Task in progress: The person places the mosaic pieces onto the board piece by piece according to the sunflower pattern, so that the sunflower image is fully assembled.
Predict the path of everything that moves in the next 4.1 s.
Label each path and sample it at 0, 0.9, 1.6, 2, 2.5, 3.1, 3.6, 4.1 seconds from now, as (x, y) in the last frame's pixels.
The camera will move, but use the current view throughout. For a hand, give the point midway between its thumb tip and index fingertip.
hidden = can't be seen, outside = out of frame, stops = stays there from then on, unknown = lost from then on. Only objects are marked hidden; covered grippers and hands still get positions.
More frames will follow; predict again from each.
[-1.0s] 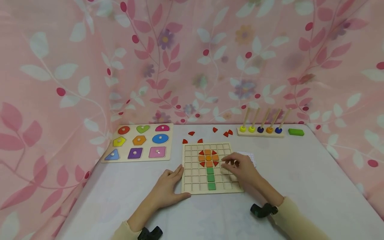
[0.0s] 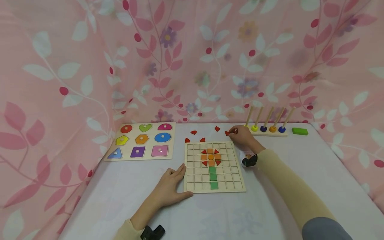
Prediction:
red quarter-circle mosaic piece: (227, 133) (226, 132) (229, 142) (225, 162) (222, 169) stops
right hand: (228, 134) (225, 134) (227, 145) (223, 164) (221, 170) stops

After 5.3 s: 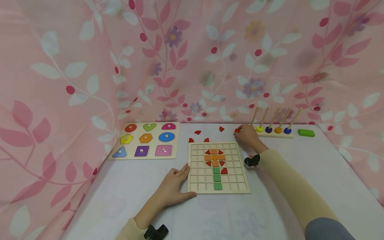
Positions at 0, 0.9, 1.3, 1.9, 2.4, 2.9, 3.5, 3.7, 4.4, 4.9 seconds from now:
red quarter-circle mosaic piece: (237, 131) (235, 129) (232, 135) (233, 166) (232, 169) stops
right hand: (236, 132) (233, 131) (230, 137) (230, 168) stops

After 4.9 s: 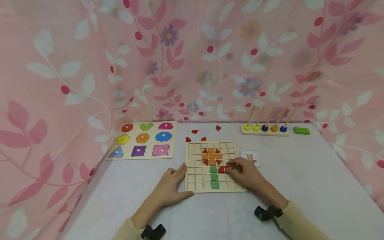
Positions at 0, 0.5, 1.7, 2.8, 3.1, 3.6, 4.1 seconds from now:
red quarter-circle mosaic piece: (218, 128) (218, 128) (217, 129) (215, 132) (216, 154) (223, 170) (221, 177)
right hand: (226, 169) (224, 141) (218, 129) (214, 133) (214, 156) (222, 174) (223, 180)

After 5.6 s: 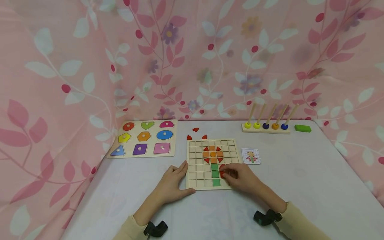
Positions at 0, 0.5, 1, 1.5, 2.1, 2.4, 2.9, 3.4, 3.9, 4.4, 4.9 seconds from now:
left hand: (191, 178) (191, 178) (191, 178) (191, 178) (191, 178) (191, 178) (191, 178) (191, 178) (188, 163) (185, 135) (187, 137)
right hand: (221, 175) (222, 175) (222, 177) (220, 176) (223, 169) (224, 170) (224, 168) (236, 165) (235, 179) stops

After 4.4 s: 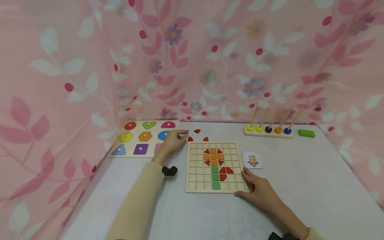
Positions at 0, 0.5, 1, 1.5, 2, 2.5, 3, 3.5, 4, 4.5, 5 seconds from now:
red quarter-circle mosaic piece: (190, 139) (191, 139) (189, 139) (189, 137) (191, 137) (190, 136) (192, 137) (206, 171) stops
left hand: (186, 136) (188, 138) (189, 139) (189, 137) (190, 136) (189, 136) (191, 139) (205, 173) stops

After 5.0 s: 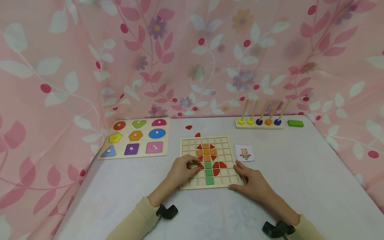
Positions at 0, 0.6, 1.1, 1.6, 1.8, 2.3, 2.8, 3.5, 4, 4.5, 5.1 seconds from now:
red quarter-circle mosaic piece: (189, 127) (189, 127) (189, 127) (189, 127) (189, 127) (189, 127) (188, 127) (191, 141) (192, 165) stops
left hand: (199, 167) (199, 167) (199, 168) (191, 145) (187, 131) (189, 127) (188, 127) (192, 144) (194, 168) stops

